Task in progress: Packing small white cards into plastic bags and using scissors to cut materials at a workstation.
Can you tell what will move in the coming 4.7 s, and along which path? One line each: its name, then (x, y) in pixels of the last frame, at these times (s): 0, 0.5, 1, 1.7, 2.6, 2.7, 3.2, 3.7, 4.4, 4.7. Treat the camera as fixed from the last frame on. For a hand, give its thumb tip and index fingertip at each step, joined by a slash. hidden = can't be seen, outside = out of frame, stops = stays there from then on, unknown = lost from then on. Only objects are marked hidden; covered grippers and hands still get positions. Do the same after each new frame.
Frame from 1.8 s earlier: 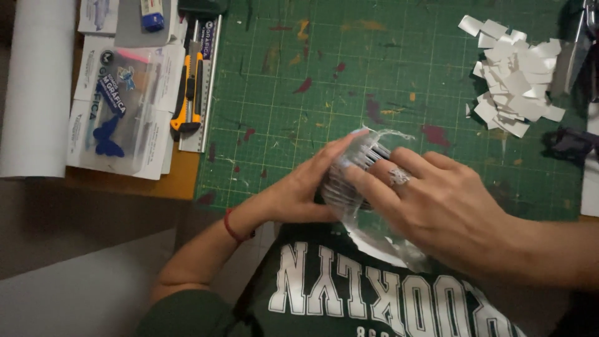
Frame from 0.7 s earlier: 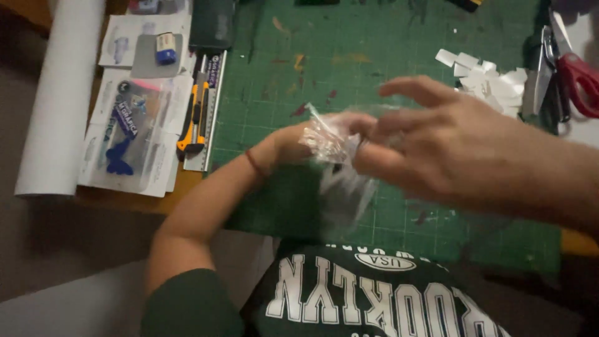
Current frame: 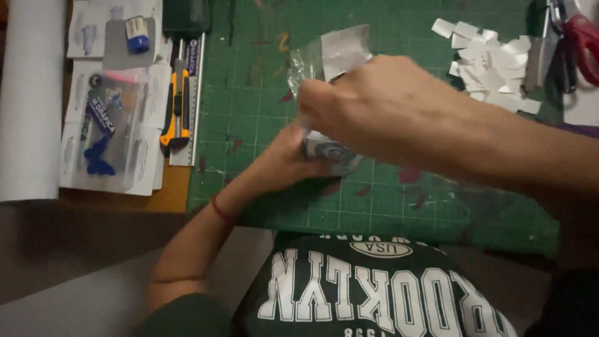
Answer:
clear plastic bag of blue and white cards: (329, 140) (340, 133) (354, 131) (356, 133) (369, 118) (369, 118) (370, 113) (369, 117) (365, 113) (360, 120)
left hand: (337, 168)/(335, 124) (326, 173)/(339, 101) (336, 163)/(344, 116) (337, 145)/(345, 117) (353, 162)/(342, 94) (348, 155)/(337, 91) (353, 123)/(359, 69) (350, 96)/(366, 68) (339, 79)/(355, 60) (339, 99)/(354, 78)
right hand: (306, 119)/(343, 129) (392, 159)/(379, 134) (482, 114)/(502, 31) (382, 143)/(375, 115) (429, 139)/(402, 75) (441, 137)/(416, 68) (441, 115)/(435, 51) (452, 54)/outside (392, 49)/(400, 24) (347, 71)/(355, 64)

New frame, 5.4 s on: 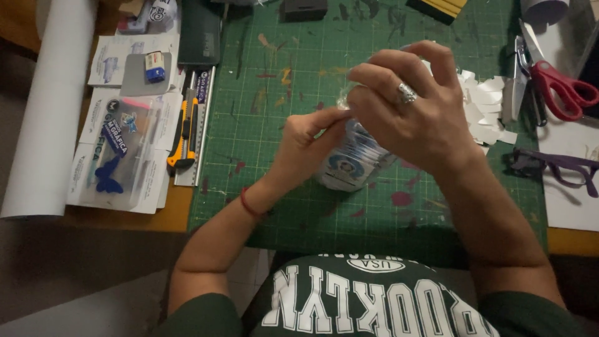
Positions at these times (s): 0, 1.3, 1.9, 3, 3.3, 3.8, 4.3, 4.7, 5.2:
clear plastic bag of blue and white cards: (353, 154) (348, 159) (358, 148) (362, 144) (363, 145) (360, 148) (357, 145) (360, 144) (366, 152)
left hand: (343, 127)/(354, 117) (342, 128)/(356, 115) (344, 129)/(359, 109) (349, 150)/(351, 87) (363, 136)/(379, 111) (361, 120)/(373, 112) (346, 112)/(359, 111) (353, 110)/(367, 108) (377, 99)/(363, 127)
right hand: (363, 75)/(363, 99) (380, 81)/(358, 96) (358, 68)/(394, 83) (386, 84)/(395, 77) (387, 71)/(398, 77) (392, 93)/(400, 88) (384, 141)/(397, 62) (373, 93)/(385, 67) (366, 66)/(381, 80)

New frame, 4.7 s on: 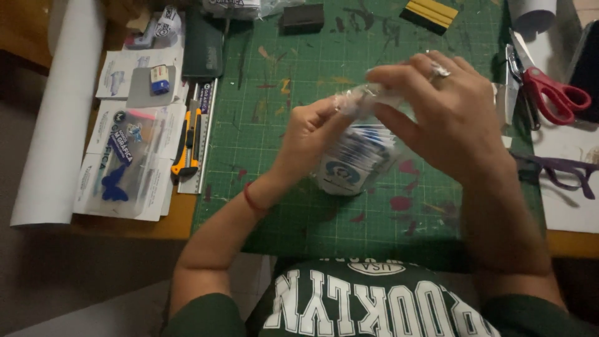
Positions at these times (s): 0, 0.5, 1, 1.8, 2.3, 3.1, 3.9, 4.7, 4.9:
clear plastic bag of blue and white cards: (356, 150) (362, 157) (363, 161) (355, 160) (348, 161) (353, 154) (373, 148) (377, 138) (376, 139)
left hand: (349, 117)/(362, 115) (371, 106)/(359, 133) (374, 114)/(381, 120) (364, 97)/(378, 77) (368, 89)/(387, 77) (371, 86)/(382, 69) (372, 107)/(372, 113) (347, 68)/(362, 73) (338, 99)/(374, 44)
right hand: (367, 101)/(377, 76) (360, 76)/(374, 89) (377, 61)/(384, 75) (370, 97)/(378, 101) (359, 119)/(366, 125) (362, 112)/(370, 100) (392, 54)/(402, 78) (414, 42)/(416, 47) (414, 46)/(410, 53)

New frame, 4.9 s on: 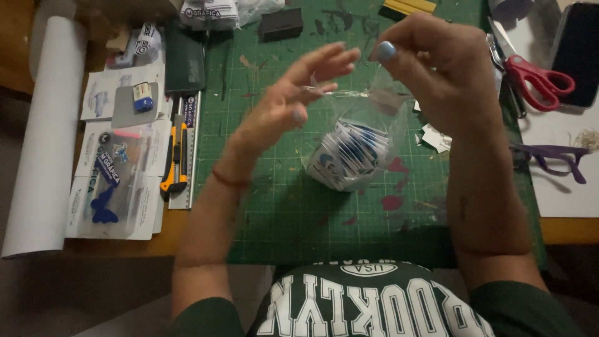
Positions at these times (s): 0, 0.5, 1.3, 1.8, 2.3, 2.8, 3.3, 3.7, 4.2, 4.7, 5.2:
clear plastic bag of blue and white cards: (354, 145) (348, 144) (345, 126) (336, 127) (334, 129) (329, 131) (330, 131) (332, 131) (332, 137) (332, 133) (332, 132)
red-handled scissors: (518, 66) (518, 66) (524, 69) (556, 70) (555, 69) (377, 40) (391, 50) (378, 49) (376, 58) (382, 44) (380, 95)
left hand: (308, 110)/(342, 50) (352, 103)/(376, 91) (330, 73)/(343, 66) (327, 63)/(329, 62) (317, 44)/(324, 55) (316, 46)/(319, 45) (303, 42)/(316, 35) (326, 64)/(329, 70) (316, 57)/(322, 60) (325, 63)/(329, 60) (321, 61)/(322, 61)
right hand: (382, 50)/(379, 57) (368, 48)/(351, 51) (534, 98)/(565, 72) (563, 95)/(580, 69) (502, 100)/(519, 67) (354, 70)/(370, 29) (362, 66)/(374, 25) (352, 72)/(364, 37) (348, 88)/(352, 57) (355, 70)/(381, 19) (377, 108)/(395, 94)

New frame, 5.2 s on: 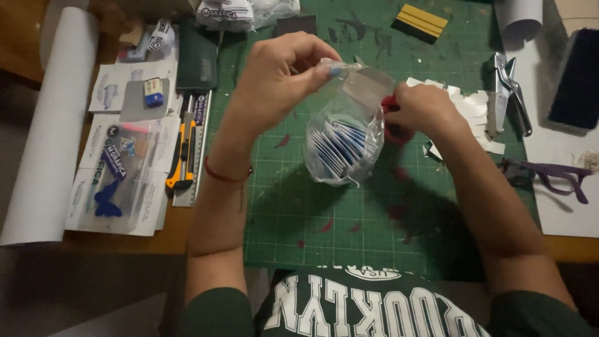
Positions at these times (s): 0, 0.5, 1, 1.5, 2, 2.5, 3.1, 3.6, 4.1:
left hand: (338, 67)/(339, 67) (340, 69)/(332, 73) (345, 75)/(346, 75) (352, 90)/(356, 86) (349, 93)/(345, 96) (346, 98)/(330, 109) (370, 93)/(367, 88) (348, 65)/(348, 66) (328, 53)/(328, 72)
right hand: (383, 117)/(401, 104) (344, 56)/(356, 48) (364, 45)/(366, 51) (358, 81)/(349, 35) (362, 43)/(371, 43) (369, 47)/(380, 48) (375, 53)/(368, 41) (393, 131)/(406, 113) (396, 125)/(400, 105)

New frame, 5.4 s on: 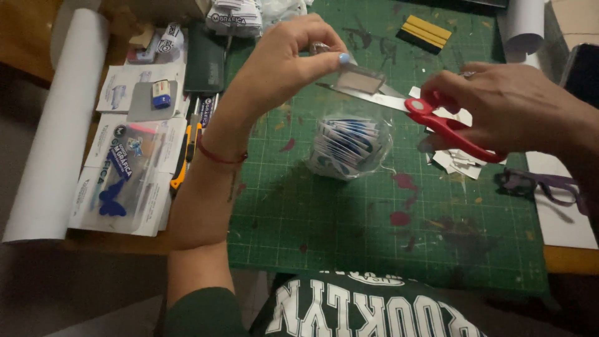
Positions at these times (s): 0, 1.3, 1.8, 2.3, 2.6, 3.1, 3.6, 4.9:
red-handled scissors: (419, 109) (407, 95) (410, 93) (415, 87) (437, 43) (457, 101) (429, 197) (315, 150)
left hand: (345, 58)/(344, 61) (350, 55)/(350, 58) (293, 102)/(316, 75) (344, 93)/(361, 88) (343, 89)/(356, 84) (313, 73)/(327, 89) (300, 92)/(289, 111) (302, 92)/(292, 116)
right hand: (430, 138)/(432, 92) (430, 124)/(422, 88) (433, 123)/(426, 85) (434, 117)/(432, 85) (437, 81)/(438, 56) (450, 147)/(444, 112) (449, 238)/(401, 223) (308, 172)/(295, 171)

